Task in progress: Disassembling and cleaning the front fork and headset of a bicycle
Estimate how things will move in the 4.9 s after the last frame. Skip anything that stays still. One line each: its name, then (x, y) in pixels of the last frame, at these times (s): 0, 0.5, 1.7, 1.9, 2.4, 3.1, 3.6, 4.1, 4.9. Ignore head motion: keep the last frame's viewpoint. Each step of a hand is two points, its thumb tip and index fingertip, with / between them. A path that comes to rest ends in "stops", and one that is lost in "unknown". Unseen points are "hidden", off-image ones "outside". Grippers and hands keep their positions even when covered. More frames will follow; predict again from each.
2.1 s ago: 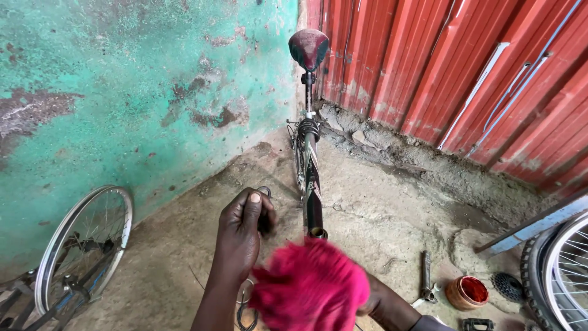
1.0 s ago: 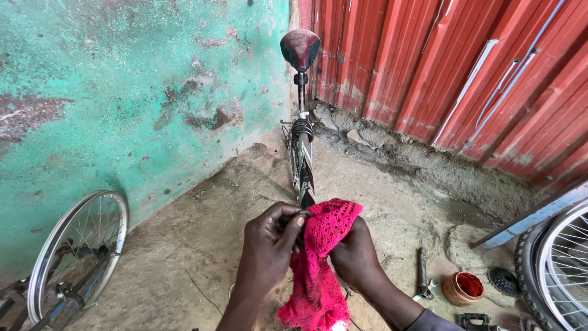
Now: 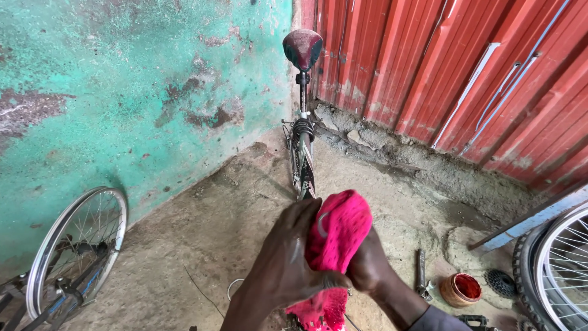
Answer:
pink knitted cloth: (333, 253) (333, 216) (339, 263) (337, 260) (330, 261) (327, 265) (325, 263) (318, 253) (287, 295)
thin metal washer ring: (323, 223) hidden (328, 219) (322, 215) (319, 212) hidden hidden hidden (259, 205)
left hand: (351, 287)/(321, 200) outside/(358, 236) (325, 230)/(324, 214) (315, 221)/(315, 218) (318, 221)/(314, 210) (313, 220)/(314, 217) (310, 222)/(312, 218) (300, 216)/(308, 218) (255, 206)/(266, 211)
right hand: (312, 235)/(312, 237) (329, 235)/(327, 228) (347, 215)/(347, 228) (343, 215)/(342, 228) (332, 222)/(331, 231) (327, 234)/(319, 241) (317, 236)/(313, 244) (308, 251)/(306, 260) (287, 283)/(295, 283)

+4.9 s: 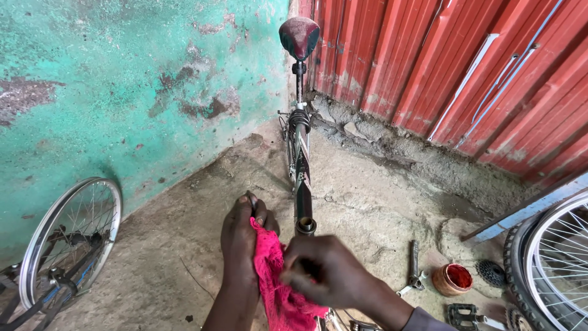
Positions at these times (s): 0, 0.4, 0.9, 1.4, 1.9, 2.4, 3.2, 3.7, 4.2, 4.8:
pink knitted cloth: (278, 287) (293, 292) (290, 287) (285, 287) stops
thin metal washer ring: (251, 198) (298, 213) (300, 212) (307, 219) (324, 201) (319, 208) (307, 221) stops
left hand: (247, 198)/(258, 203) (286, 204)/(294, 217) (295, 210)/(298, 216) (304, 213)/(306, 213) (300, 212)/(304, 217) (300, 208)/(297, 229) (299, 215)/(302, 223) stops
right hand: (278, 275)/(286, 275) (307, 216)/(305, 217) (305, 224)/(306, 224) (303, 233)/(300, 207) (323, 212)/(322, 193) (315, 219)/(318, 197) (302, 230)/(302, 218) (302, 230)/(302, 218) (302, 228)/(302, 216) (303, 229)/(303, 221)

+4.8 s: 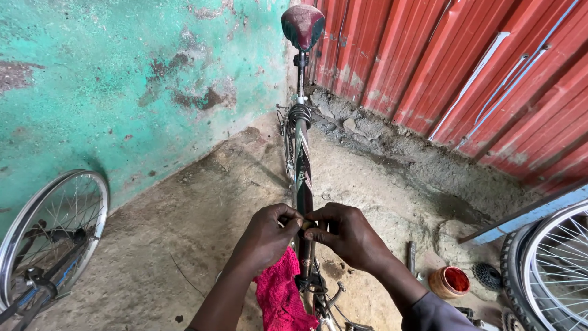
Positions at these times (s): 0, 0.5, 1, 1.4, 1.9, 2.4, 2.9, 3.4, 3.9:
thin metal washer ring: (308, 223) (308, 224) (319, 215) (316, 209) (316, 211) (323, 203) (318, 215) (311, 224) (310, 223)
left hand: (299, 220)/(302, 225) (299, 219)/(301, 220) (297, 207)/(301, 224) (301, 209)/(308, 210) (306, 210)/(309, 212) (304, 210)/(308, 220) (301, 210)/(300, 225) (298, 217)/(300, 223) (299, 217)/(304, 223)
right hand: (305, 233)/(304, 224) (306, 233)/(306, 221) (317, 226)/(319, 211) (313, 221)/(316, 200) (312, 226)/(313, 203) (320, 215)/(323, 196) (316, 226)/(317, 207) (308, 233)/(304, 218) (310, 233)/(307, 217)

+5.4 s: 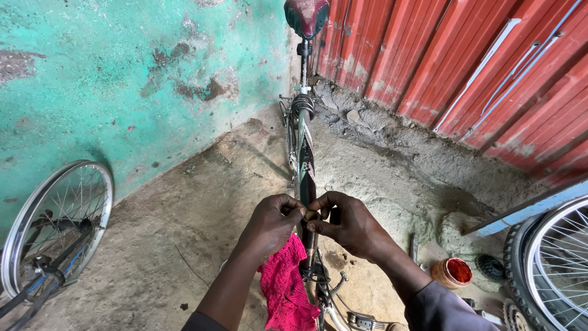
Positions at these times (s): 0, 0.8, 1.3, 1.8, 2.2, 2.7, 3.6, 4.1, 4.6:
dark headset locknut: hidden hidden hidden hidden hidden hidden hidden (328, 197) (315, 199)
left hand: (300, 211)/(304, 211) (307, 216)/(307, 206) (306, 223)/(306, 210) (305, 222)/(305, 212) (303, 227)/(304, 220) (304, 221)/(307, 214) (292, 227)/(300, 214) (292, 205)/(297, 203) (309, 206)/(308, 199)
right hand: (309, 225)/(312, 211) (318, 223)/(314, 212) (318, 223)/(316, 214) (323, 218)/(321, 215) (325, 221)/(323, 218) (325, 228)/(322, 220) (328, 225)/(322, 213) (325, 210)/(323, 191) (322, 197)/(313, 192)

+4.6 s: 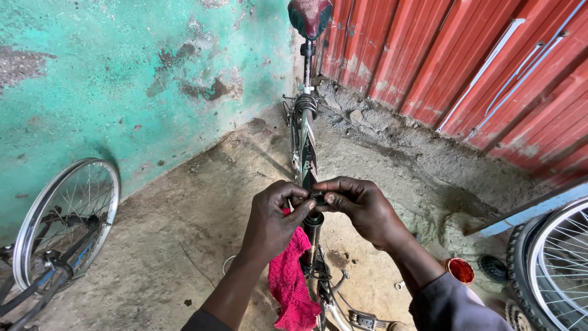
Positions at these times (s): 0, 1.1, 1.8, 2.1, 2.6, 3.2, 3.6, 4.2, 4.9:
pink knitted cloth: (290, 279) (281, 300) (285, 301) stops
dark headset locknut: (317, 197) (315, 209) stops
left hand: (312, 204)/(310, 197) (313, 256)/(306, 245) (321, 245)/(312, 239) (322, 246)/(313, 244) (323, 245)/(311, 241) (321, 245)/(312, 239) (322, 246)/(310, 239) (325, 247)/(311, 240) (327, 241)/(315, 246)
right hand: (325, 195)/(315, 190) (316, 214)/(312, 200) (310, 215)/(311, 210) (300, 216)/(325, 211) (308, 215)/(319, 208) (307, 217)/(301, 203) (310, 215)/(301, 209) (296, 217)/(318, 208) (293, 219)/(318, 206)

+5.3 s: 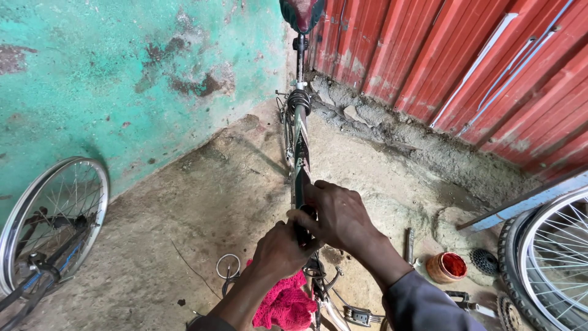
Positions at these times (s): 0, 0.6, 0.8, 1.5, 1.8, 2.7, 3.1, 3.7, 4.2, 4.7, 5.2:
pink knitted cloth: (283, 302) (284, 301) (286, 302) (286, 304) (284, 305) (286, 309) (289, 311) (286, 311) (286, 313) (289, 304) (342, 292)
left hand: (330, 236)/(312, 250) (324, 240)/(313, 247) (323, 241)/(307, 233) (324, 240)/(313, 247) (323, 247)/(305, 234) (319, 271)/(302, 270) (319, 273)/(298, 275) (317, 276)/(302, 268) (314, 278)/(293, 274) (295, 261)/(287, 272) (353, 287)/(324, 241)
right hand: (291, 213)/(311, 207) (290, 215)/(310, 204) (303, 212)/(296, 200) (288, 213)/(311, 199) (303, 226)/(292, 204) (288, 214)/(287, 222) (292, 204)/(294, 215) (306, 214)/(298, 208) (292, 216)/(304, 207) (324, 256)/(334, 263) (303, 304)/(299, 276)

